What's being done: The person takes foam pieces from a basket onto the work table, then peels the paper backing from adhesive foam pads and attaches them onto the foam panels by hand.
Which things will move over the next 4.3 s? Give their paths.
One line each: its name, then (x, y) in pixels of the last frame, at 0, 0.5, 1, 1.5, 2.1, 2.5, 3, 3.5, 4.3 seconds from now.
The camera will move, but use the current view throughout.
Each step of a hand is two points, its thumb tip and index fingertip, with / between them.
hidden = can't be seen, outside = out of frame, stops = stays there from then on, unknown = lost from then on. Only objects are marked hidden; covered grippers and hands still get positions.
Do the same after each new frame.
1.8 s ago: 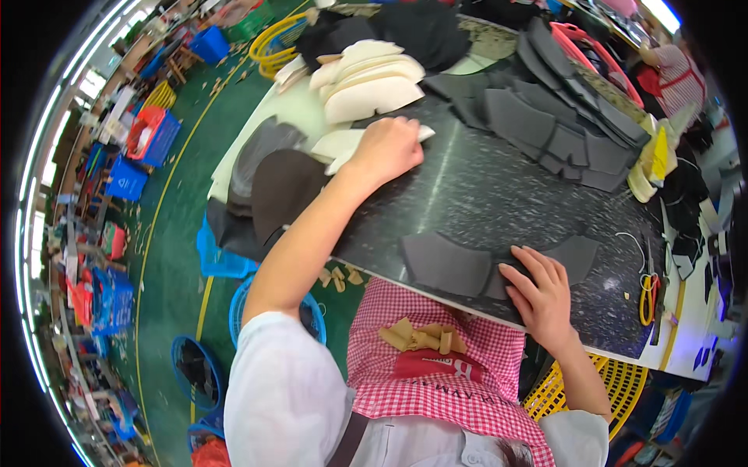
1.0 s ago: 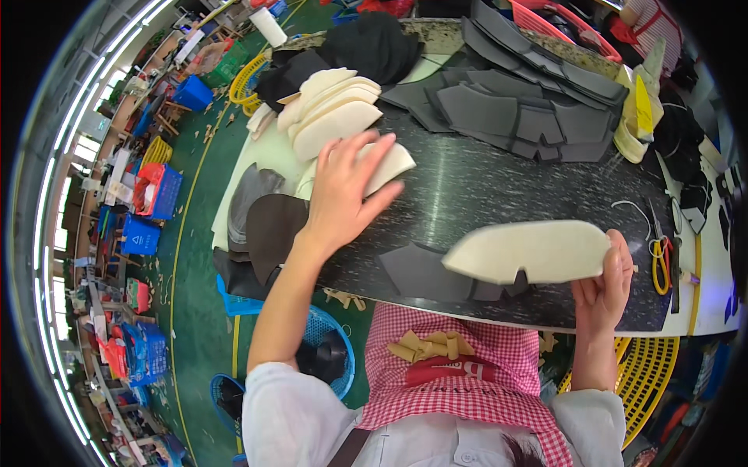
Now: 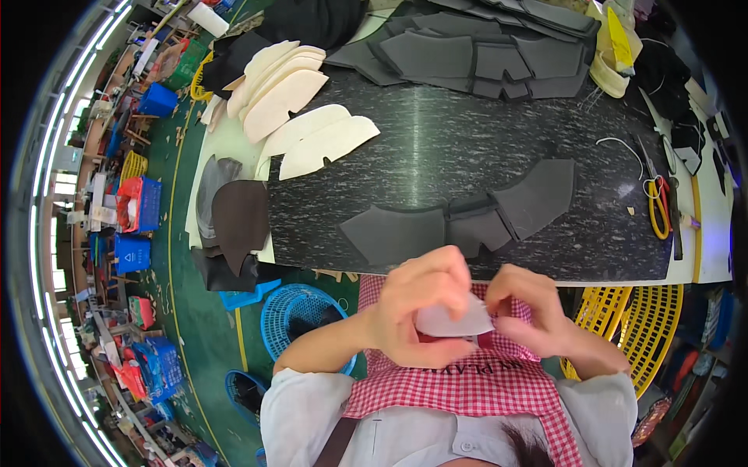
dark grey foam panel: (491, 64) (491, 64) (491, 64) (491, 64) (491, 64) (461, 153) (544, 188) stops
white adhesive foam pad: (453, 318) (408, 302) (464, 310) (490, 224) (468, 226) stops
white adhesive foam pad: (330, 146) (330, 146) (330, 146) (330, 146) (344, 129) (316, 132) (414, 238) (457, 185) (427, 186)
left hand: (452, 360)/(443, 312) (306, 338)/(348, 307) (467, 328)/(474, 270) (445, 249)/(457, 230) (343, 155)/(337, 134) (326, 152)/(332, 132) (439, 275)/(454, 213) (447, 236)/(474, 175) (382, 190)/(419, 180)
right hand: (480, 329)/(488, 315) (427, 323)/(431, 319) (493, 321)/(509, 312) (521, 224)/(539, 221) (499, 146)/(486, 105) (515, 166)/(490, 131) (452, 263)/(463, 269) (499, 236)/(501, 252) (516, 272)/(513, 281)

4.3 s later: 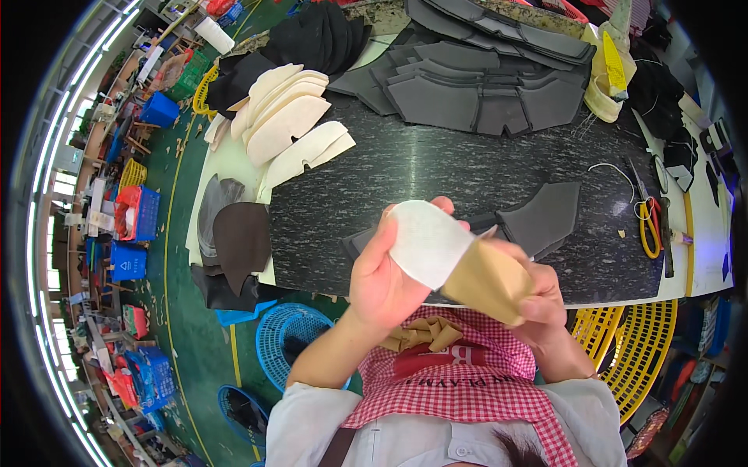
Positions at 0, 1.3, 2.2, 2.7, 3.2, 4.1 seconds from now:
white adhesive foam pad: (428, 243) (495, 246) hidden hidden hidden (507, 270)
white adhesive foam pad: (307, 152) (307, 152) (438, 249) (374, 263) (482, 314) (430, 208)
white adhesive foam pad: (335, 148) (335, 148) (335, 148) (335, 148) (335, 148) (347, 159)
tan backing paper: hidden hidden hidden (449, 300) (455, 338) (455, 338)
left hand: (382, 225)/(416, 217) (448, 293)/(469, 261) (415, 290)/(420, 243) (316, 241)/(335, 233) (479, 328)/(478, 284) (339, 177)/(334, 153)
right hand: (506, 301)/(504, 309) (519, 165)/(526, 141) (469, 268)/(480, 272) (471, 328)/(486, 331) (509, 317)/(521, 313) (505, 113)/(496, 92)

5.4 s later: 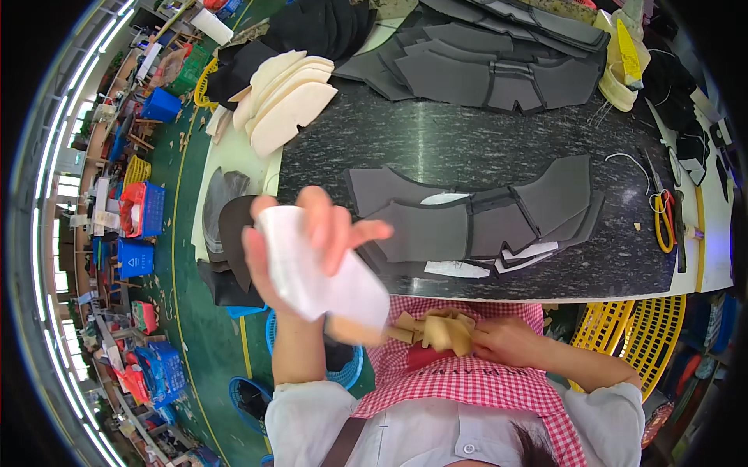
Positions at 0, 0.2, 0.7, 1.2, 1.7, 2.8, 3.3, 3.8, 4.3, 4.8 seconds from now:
dark grey foam panel: (505, 84) (505, 84) (505, 84) (505, 84) (505, 84) (450, 212) (507, 208) stops
white adhesive foam pad: (321, 274) (378, 282) (368, 333) (477, 325) (496, 224) (459, 253) stops
white adhesive foam pad: (292, 117) (292, 117) (292, 117) (292, 117) (292, 117) (304, 148) (278, 193) (386, 209) (471, 303) (350, 240)
left hand: (237, 241)/(266, 234) (364, 285)/(375, 282) (303, 352)/(323, 328) (482, 345)/(486, 282) (448, 239)/(459, 217) (307, 153)/(309, 140) (344, 195)/(352, 168) (372, 197)/(382, 176) (483, 313)/(471, 268) (302, 201)/(328, 213)
right hand: (469, 344)/(480, 341) (471, 340)/(477, 331) (425, 333)/(426, 339) (502, 335)/(513, 327) (526, 216)/(546, 214) (485, 232)/(476, 202) (401, 210)/(387, 221) (461, 211)/(466, 230) (464, 289)/(489, 294) (485, 344)/(492, 331)

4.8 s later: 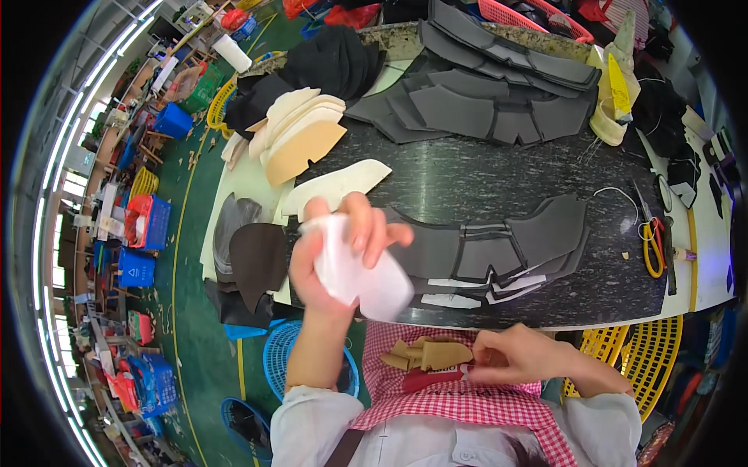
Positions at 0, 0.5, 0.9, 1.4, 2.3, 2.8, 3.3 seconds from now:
dark grey foam panel: (508, 117) (508, 117) (508, 117) (486, 119) (478, 252) stops
white adhesive foam pad: (356, 271) (495, 251) (484, 252) (451, 286) stops
white adhesive foam pad: (341, 183) (341, 183) (341, 183) (348, 177) (423, 357) (448, 367) (373, 352)
tan backing paper: hidden hidden hidden hidden (446, 368) (487, 380) (463, 351)
left hand: (315, 234)/(336, 246) (449, 271)/(442, 224) (430, 261)/(434, 247) (338, 192)/(342, 174) (402, 377)/(405, 355) (469, 393)/(495, 337) (406, 377)/(398, 353)
right hand: (477, 370)/(484, 358) (527, 256)/(540, 256) (518, 250)/(541, 243) (526, 146)/(509, 115) (456, 375)/(465, 374) (500, 386)/(509, 383) (495, 388)/(487, 377)

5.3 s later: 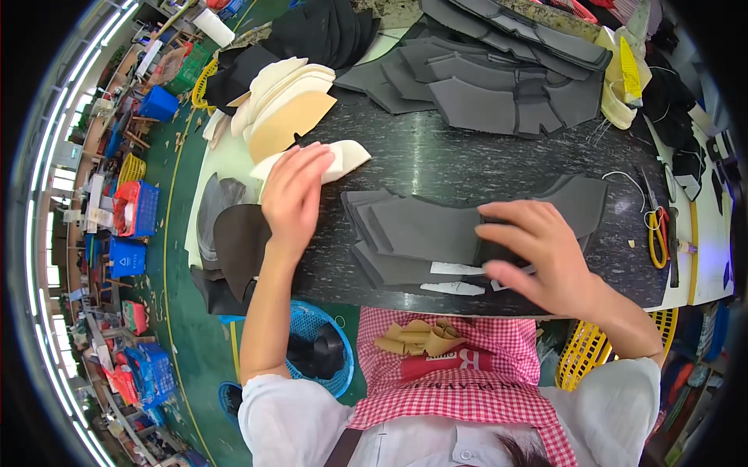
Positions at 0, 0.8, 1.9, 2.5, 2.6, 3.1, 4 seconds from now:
dark grey foam panel: (473, 231) (412, 217) (412, 217) (412, 217) (412, 217) (309, 255) hidden
dark grey foam panel: (526, 107) (526, 107) (526, 107) (526, 107) (526, 107) (524, 98) (461, 257)
white adhesive foam pad: (327, 160) (416, 318) (503, 238) (495, 247) (505, 251) (322, 208) hidden
white adhesive foam pad: hidden (319, 166) (319, 166) (319, 166) (319, 166) (319, 166) (301, 170)
left hand: (329, 175)/(334, 160) (382, 325)/(401, 307) (461, 238)/(470, 209) (439, 317)/(443, 251) (473, 318)/(495, 233) (300, 286)/(265, 247) (354, 165)/(346, 152)
right hand: (487, 265)/(480, 230) (473, 361)/(481, 357) (541, 231)/(562, 232) (542, 253)/(570, 250) (540, 260)/(568, 255) (542, 127)/(532, 95) (489, 292)/(480, 264)

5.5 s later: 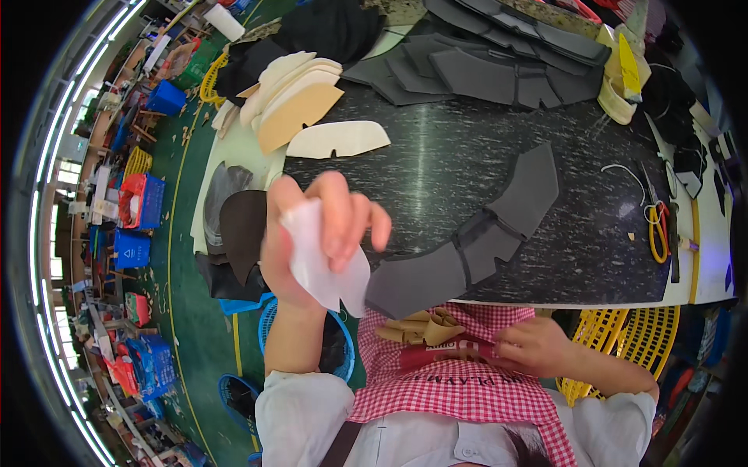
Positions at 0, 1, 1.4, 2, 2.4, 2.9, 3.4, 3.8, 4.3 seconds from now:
dark grey foam panel: (520, 82) (520, 82) (520, 82) (544, 60) (484, 222) stops
white adhesive foam pad: (327, 259) (494, 239) (483, 239) (450, 264) stops
white adhesive foam pad: (338, 139) (338, 139) (338, 139) (339, 146) (332, 145) (452, 262) (444, 336) (427, 325) (491, 237)
left hand: (257, 227)/(299, 236) (454, 271)/(462, 242) (446, 292)/(464, 256) (356, 160)/(361, 136) (357, 159)/(362, 148) (439, 312)/(451, 266) (437, 353)/(427, 336) (447, 356)/(451, 312) (446, 244)/(456, 198)
right hand: (495, 362)/(498, 345) (510, 226)/(529, 214) (517, 196)/(543, 181) (554, 145)/(540, 115) (494, 293)/(482, 268) (471, 290)/(466, 293) (454, 343)/(467, 347) (489, 355)/(489, 339) (523, 251)/(540, 250)

